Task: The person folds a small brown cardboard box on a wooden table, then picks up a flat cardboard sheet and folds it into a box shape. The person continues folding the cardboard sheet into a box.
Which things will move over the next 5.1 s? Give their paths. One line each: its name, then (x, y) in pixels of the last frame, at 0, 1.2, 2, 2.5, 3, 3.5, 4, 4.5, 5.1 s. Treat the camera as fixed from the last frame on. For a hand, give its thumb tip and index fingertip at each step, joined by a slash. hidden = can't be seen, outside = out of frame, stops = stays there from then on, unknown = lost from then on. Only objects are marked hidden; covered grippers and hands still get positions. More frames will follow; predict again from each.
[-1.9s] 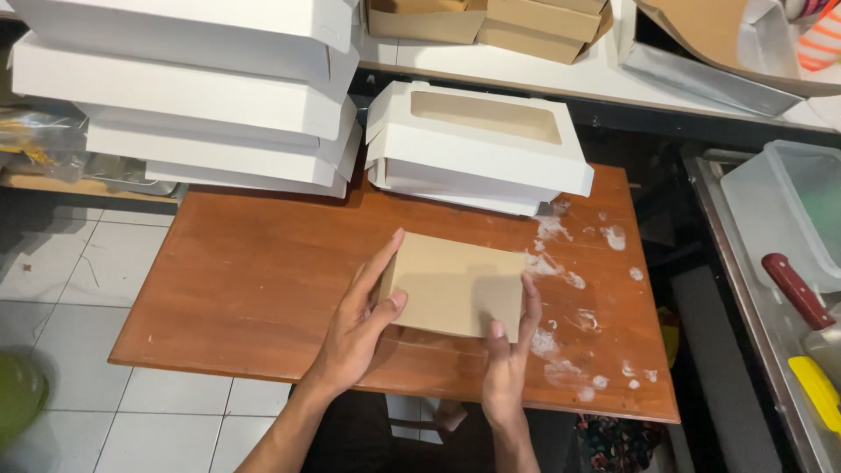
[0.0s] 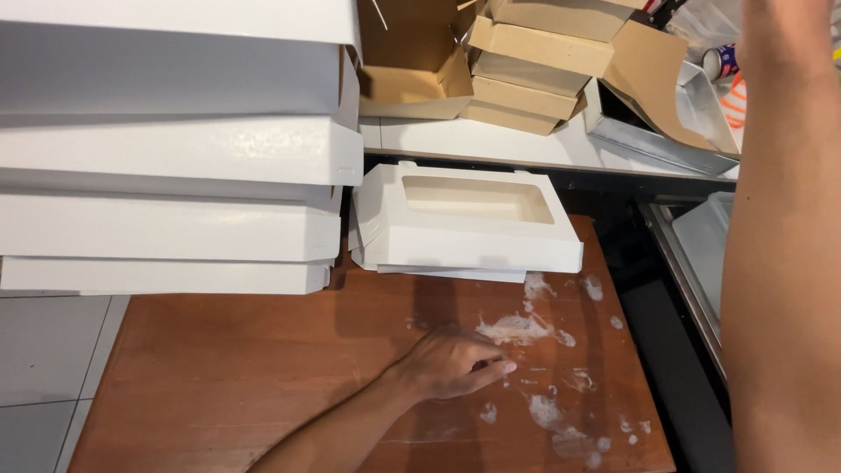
flat brown die-cut cardboard sheet: (653, 81) (660, 93) (656, 96) (707, 70) (616, 235) (506, 434) (454, 407) (439, 418) (422, 426)
left hand: (511, 364)/(481, 380) (513, 360)/(476, 370) (510, 356)/(474, 370) (507, 358)/(471, 367) (517, 371)/(520, 366) (457, 318)/(492, 321) (411, 322)/(395, 337) (384, 338)/(403, 296) (386, 316)/(402, 298)

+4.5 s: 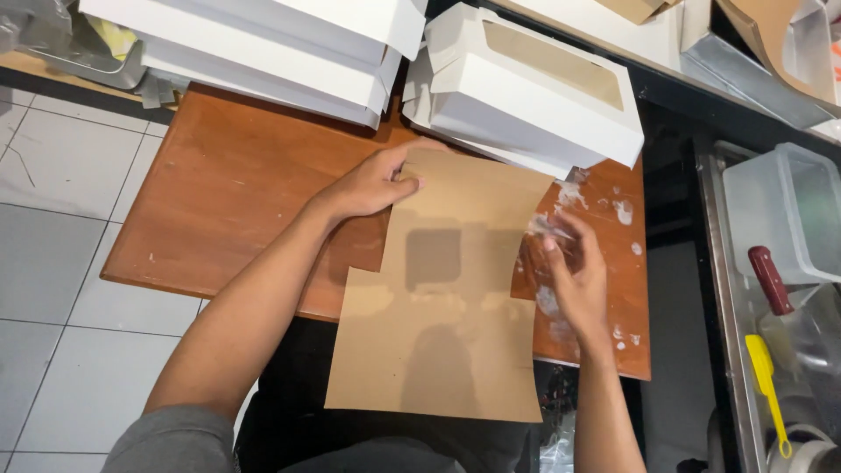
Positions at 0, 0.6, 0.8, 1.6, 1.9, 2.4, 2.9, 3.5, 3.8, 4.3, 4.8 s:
flat brown die-cut cardboard sheet: (444, 286) (428, 286) (427, 288) (429, 284) (428, 287) (427, 291) (428, 296) (427, 303) (422, 305) (431, 305) (424, 305)
left hand: (418, 183)/(444, 148) (422, 167)/(441, 153) (425, 162)/(448, 152) (434, 172)/(442, 168) (432, 175)/(443, 171) (436, 185)/(445, 176) (433, 194)/(441, 182) (431, 192)/(433, 190) (431, 197)/(430, 196) (429, 194)/(431, 197) (444, 197)/(440, 202)
right hand: (545, 245)/(557, 217) (500, 197)/(500, 176) (494, 194)/(494, 168) (473, 185)/(462, 179) (480, 186)/(474, 183) (477, 199)/(475, 187) (466, 209)/(469, 191) (468, 201)/(468, 199) (468, 203)/(465, 204) (470, 206)/(468, 202) (460, 201)/(465, 211)

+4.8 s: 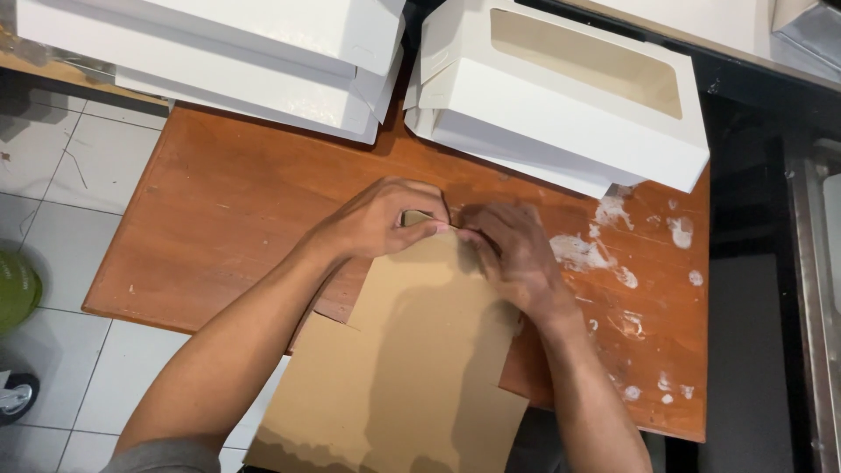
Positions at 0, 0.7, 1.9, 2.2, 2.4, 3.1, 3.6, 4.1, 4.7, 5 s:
flat brown die-cut cardboard sheet: (414, 355) (419, 363) (436, 363) (429, 352) (425, 350) (436, 342) (420, 346) (412, 341) (424, 364) (423, 363)
left hand: (442, 227)/(439, 232) (442, 232)/(418, 238) (433, 236)/(414, 236) (425, 216)/(414, 220) (426, 214)/(415, 218) (421, 201)/(420, 210) (420, 195)/(428, 185) (416, 167)/(437, 167) (439, 221)/(448, 199) (432, 206)/(446, 209)
right hand: (463, 230)/(471, 241) (454, 235)/(467, 241) (469, 234)/(471, 232) (488, 224)/(484, 225) (494, 222)/(495, 227) (483, 242)/(486, 204) (491, 228)/(494, 212) (501, 223)/(500, 212) (462, 223)/(466, 217) (462, 218)/(464, 221)

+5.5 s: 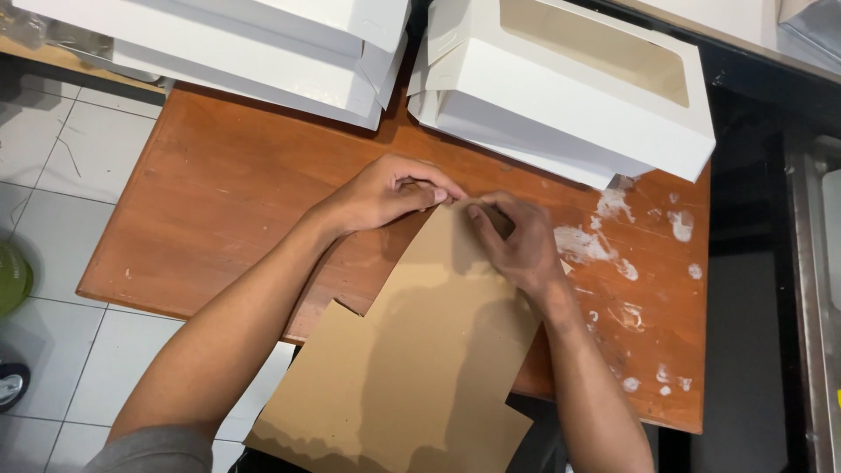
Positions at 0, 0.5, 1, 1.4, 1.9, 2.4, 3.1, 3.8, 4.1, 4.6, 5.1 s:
flat brown die-cut cardboard sheet: (423, 355) (417, 359) (418, 362) (424, 339) (449, 338) (413, 343) (428, 337) (437, 316) (449, 317) (435, 329) (426, 346)
left hand: (445, 195)/(461, 193) (445, 205)/(462, 200) (453, 224)/(453, 216) (435, 193)/(440, 193) (431, 182)/(436, 181) (428, 188)/(434, 183) (435, 186)/(430, 194) (433, 171)/(465, 172) (443, 191)/(453, 175) (439, 201)/(446, 191) (440, 228)/(424, 228)
right hand: (470, 208)/(470, 211) (457, 217)/(459, 219) (456, 223)/(452, 212) (559, 193)/(527, 188) (580, 228)/(555, 196) (567, 242)/(560, 241) (516, 215)/(518, 172) (526, 202)/(517, 189) (522, 213)/(508, 195) (505, 214)/(502, 209) (466, 233)/(475, 235)

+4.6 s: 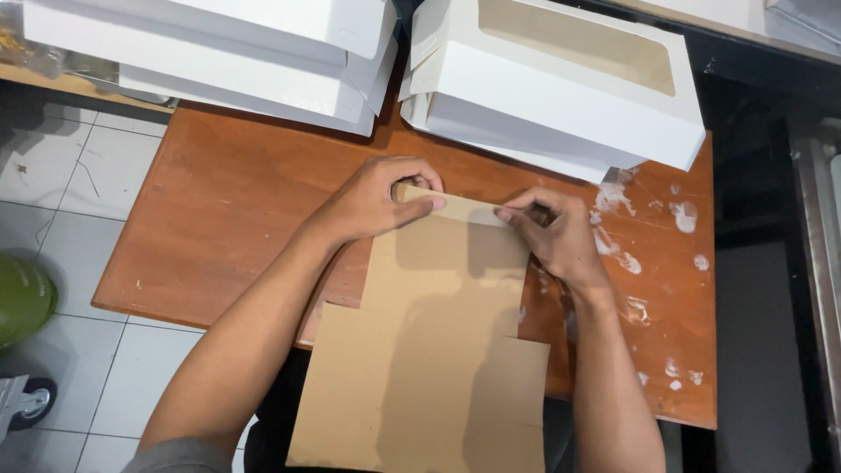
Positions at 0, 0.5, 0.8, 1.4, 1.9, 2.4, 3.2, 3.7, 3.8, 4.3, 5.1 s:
flat brown die-cut cardboard sheet: (434, 328) (424, 346) (413, 344) (427, 337) (431, 336) (426, 340) (420, 328) (439, 321) (440, 317) (430, 317) (439, 310)
left hand: (432, 202)/(439, 192) (435, 229)/(419, 229) (438, 230)/(410, 236) (426, 209)/(410, 214) (425, 184)/(417, 202) (426, 197)/(411, 208) (474, 215)/(460, 217) (480, 216)/(471, 196) (477, 209)/(488, 186) (448, 171)/(448, 185) (438, 162)/(454, 160)
right hand: (499, 213)/(496, 208) (461, 233)/(470, 235) (461, 239)/(474, 234) (489, 221)/(496, 224) (509, 218)/(505, 223) (492, 223)/(488, 228) (493, 214)/(488, 218) (511, 201)/(511, 208) (520, 195)/(516, 191) (513, 204)/(509, 196) (496, 212)/(506, 182)

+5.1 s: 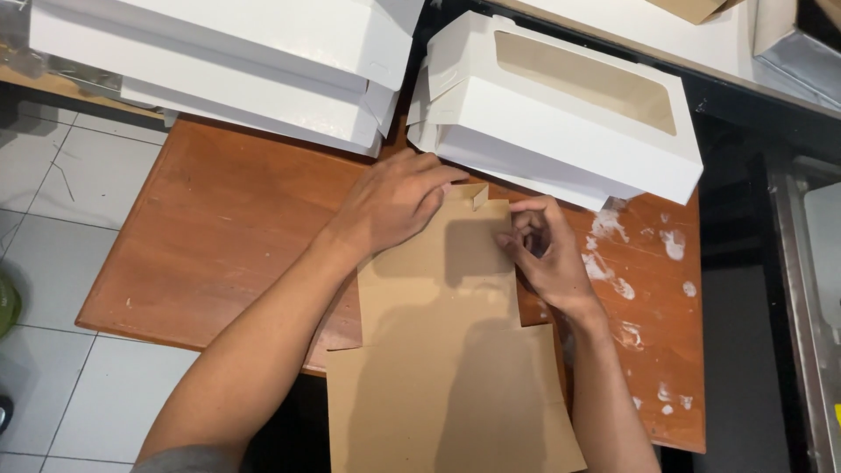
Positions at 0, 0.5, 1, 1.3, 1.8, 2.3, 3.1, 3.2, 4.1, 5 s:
flat brown die-cut cardboard sheet: (444, 335) (468, 349) (524, 342) (519, 336) (513, 344) (511, 343) (498, 341) (498, 339) (496, 338) (519, 320)
left hand: (447, 188)/(462, 186) (461, 220)/(469, 210) (449, 240)/(453, 225) (446, 232)/(452, 217) (437, 236)/(462, 226) (462, 252)/(473, 243) (452, 255)/(450, 260) (451, 258)/(450, 259) (450, 264)/(449, 257) (442, 223)/(422, 223)
right hand: (501, 238)/(511, 209) (497, 253)/(503, 216) (510, 259)/(513, 234) (501, 250)/(505, 227) (511, 259)/(512, 239) (504, 259)/(500, 244) (487, 261)/(479, 259) (487, 265)/(481, 261) (484, 257)/(478, 255) (501, 236)/(507, 224)

